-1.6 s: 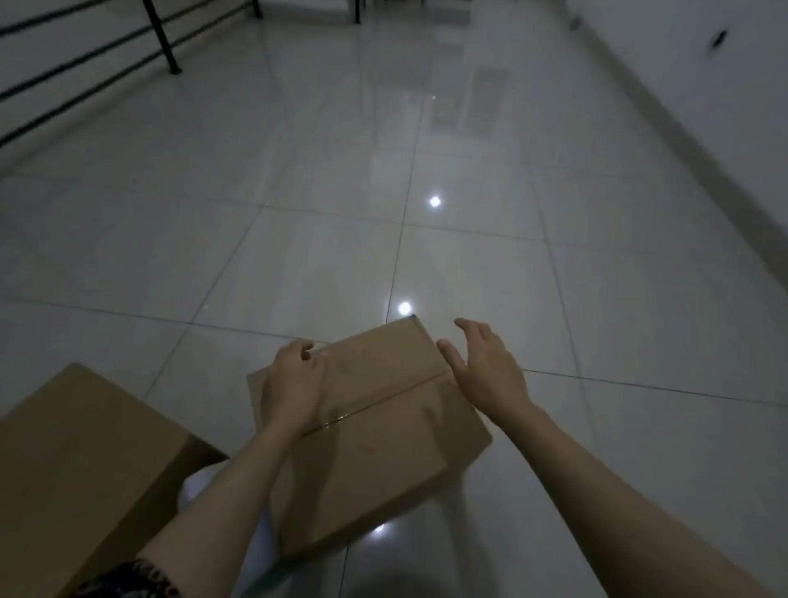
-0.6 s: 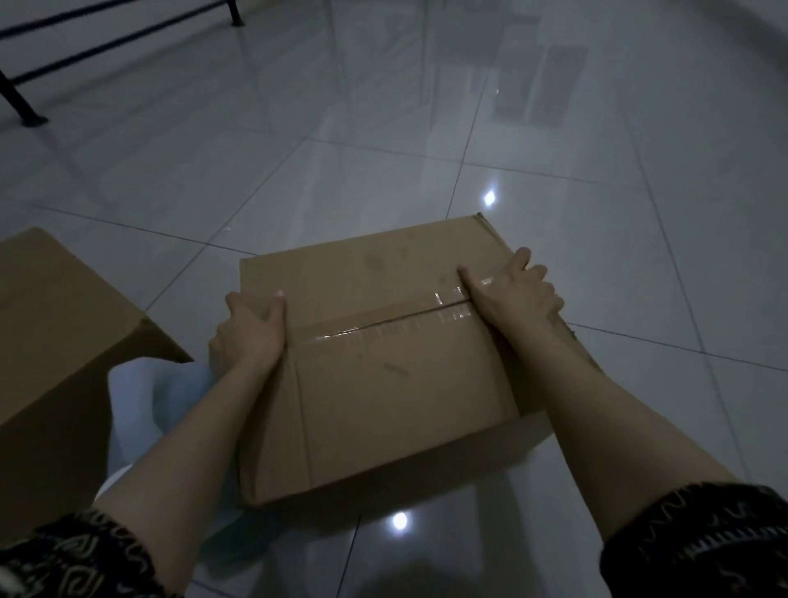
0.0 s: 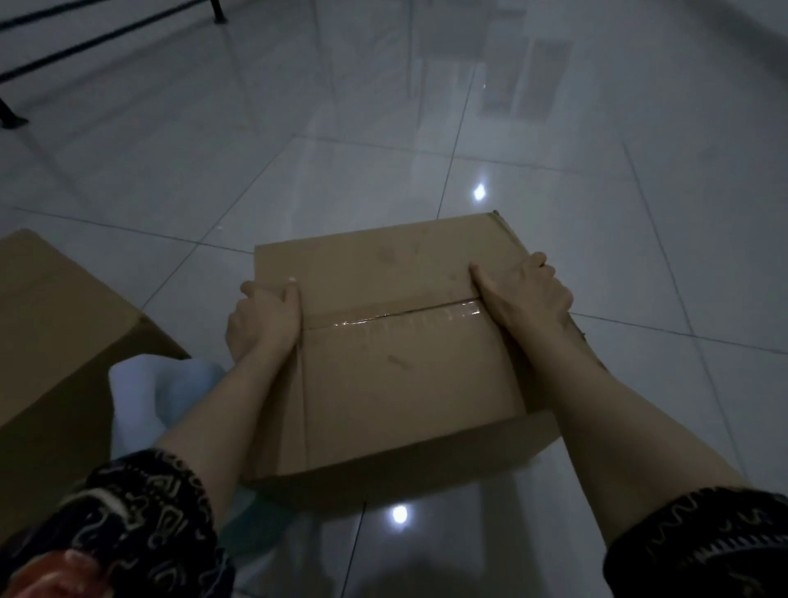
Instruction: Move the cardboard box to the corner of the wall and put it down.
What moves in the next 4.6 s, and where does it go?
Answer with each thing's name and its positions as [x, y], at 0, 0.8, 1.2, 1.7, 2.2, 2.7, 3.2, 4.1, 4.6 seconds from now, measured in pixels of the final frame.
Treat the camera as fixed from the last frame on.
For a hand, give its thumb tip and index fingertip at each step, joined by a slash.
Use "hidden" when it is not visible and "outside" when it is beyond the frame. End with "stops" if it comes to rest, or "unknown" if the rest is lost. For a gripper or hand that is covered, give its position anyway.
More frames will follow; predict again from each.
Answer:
brown taped cardboard box: [400, 351] outside hidden hidden hidden hidden hidden hidden hidden
left hand: [290, 277]/[247, 288] outside/[335, 37] unknown
right hand: [476, 257]/[534, 264] outside unknown

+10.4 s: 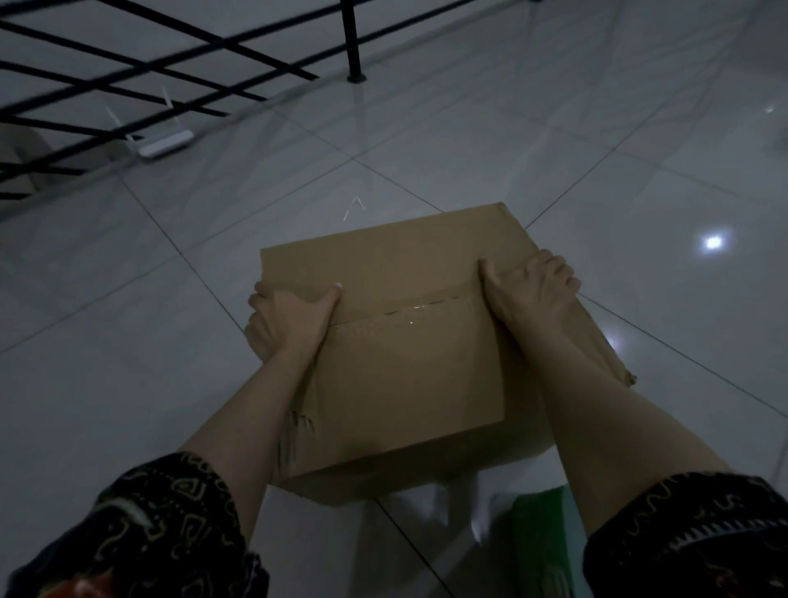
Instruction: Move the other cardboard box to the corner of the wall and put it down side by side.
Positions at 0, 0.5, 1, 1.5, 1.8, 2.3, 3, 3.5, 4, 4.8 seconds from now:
brown cardboard box with scuffed corner: [416, 348] [478, 192] hidden hidden hidden hidden hidden hidden hidden hidden
left hand: [342, 279]/[259, 281] [379, 94]/[263, 96] unknown
right hand: [490, 254]/[546, 257] [608, 92]/[701, 109] unknown

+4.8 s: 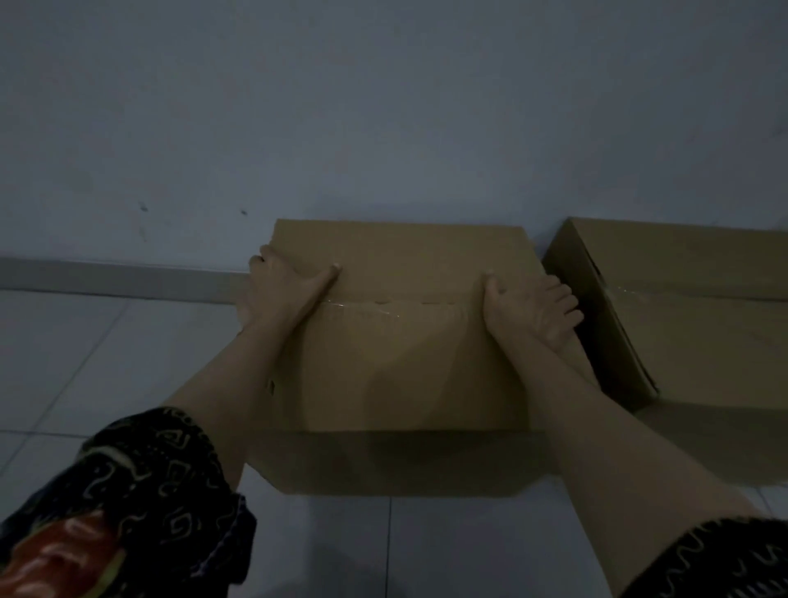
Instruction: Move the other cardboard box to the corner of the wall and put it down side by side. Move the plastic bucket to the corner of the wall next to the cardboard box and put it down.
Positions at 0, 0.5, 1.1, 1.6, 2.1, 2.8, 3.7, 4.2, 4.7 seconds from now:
brown cardboard box with scuffed corner: [406, 351] [402, 350] [446, 327] [449, 329] stops
left hand: [340, 262]/[267, 247] [300, 329]/[245, 284] [358, 293]/[310, 250] [341, 281]/[307, 281] outside unknown
right hand: [494, 271]/[556, 284] [442, 292]/[465, 276] [465, 287]/[487, 269] [465, 291]/[485, 271] outside unknown

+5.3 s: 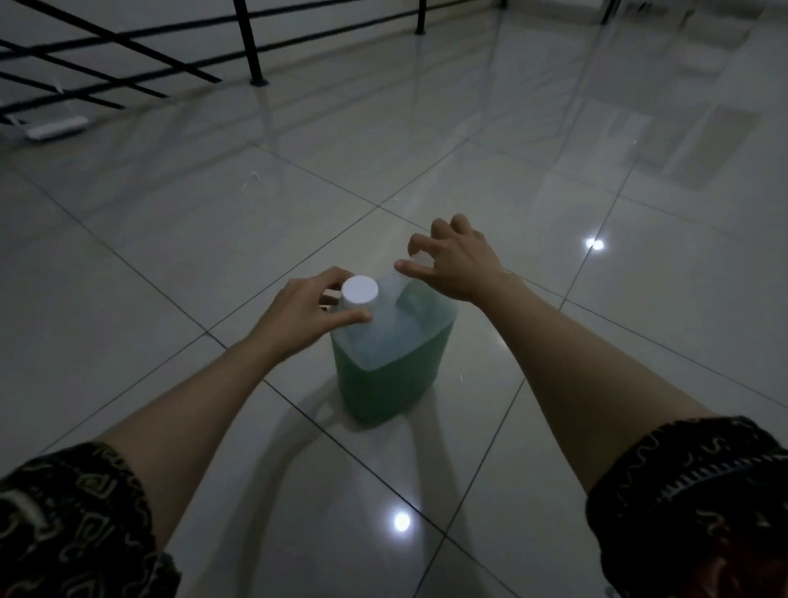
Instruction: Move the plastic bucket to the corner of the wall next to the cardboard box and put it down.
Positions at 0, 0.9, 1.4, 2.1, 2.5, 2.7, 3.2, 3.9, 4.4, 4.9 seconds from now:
plastic jug of green liquid with white cap: [392, 345] [410, 362] [522, 453] hidden hidden hidden hidden hidden hidden hidden
left hand: [375, 318]/[361, 282] [376, 320]/[366, 288] [533, 341]/[520, 323] unknown
right hand: [397, 260]/[412, 245] [374, 291]/[423, 330] [531, 325]/[585, 393] unknown

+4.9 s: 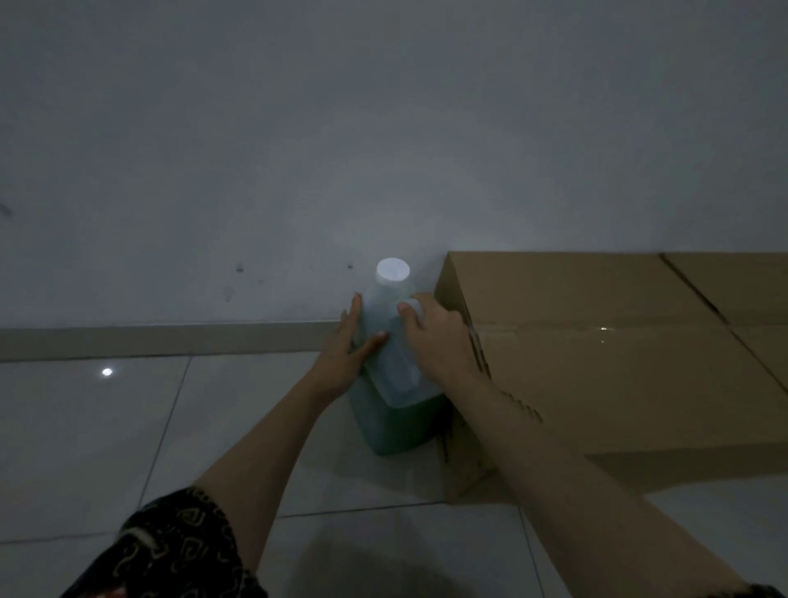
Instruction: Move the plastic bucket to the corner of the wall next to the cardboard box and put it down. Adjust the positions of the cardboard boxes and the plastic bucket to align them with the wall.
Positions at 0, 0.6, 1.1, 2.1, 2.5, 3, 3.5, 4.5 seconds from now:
brown taped cardboard box: [745, 296] [745, 296] [745, 296] [745, 296] [745, 296] outside outside outside
brown cardboard box with scuffed corner: [597, 364] [597, 364] [597, 364] [600, 385] [601, 383] [608, 384] [556, 375] [640, 389]
plastic jug of green liquid with white cap: [396, 367] [403, 343] [418, 323] stops
left hand: [390, 328]/[355, 288] [379, 314]/[364, 294] [379, 295]/[383, 305] [610, 435]/[524, 379] [648, 443]/[536, 386] [668, 451]/[541, 382] outside/[773, 365] outside
right hand: [404, 300]/[408, 305] [418, 270]/[414, 279] [487, 291]/[484, 303] outside/[685, 376] [714, 446]/[684, 375] outside/[776, 360] outside/[772, 351] outside

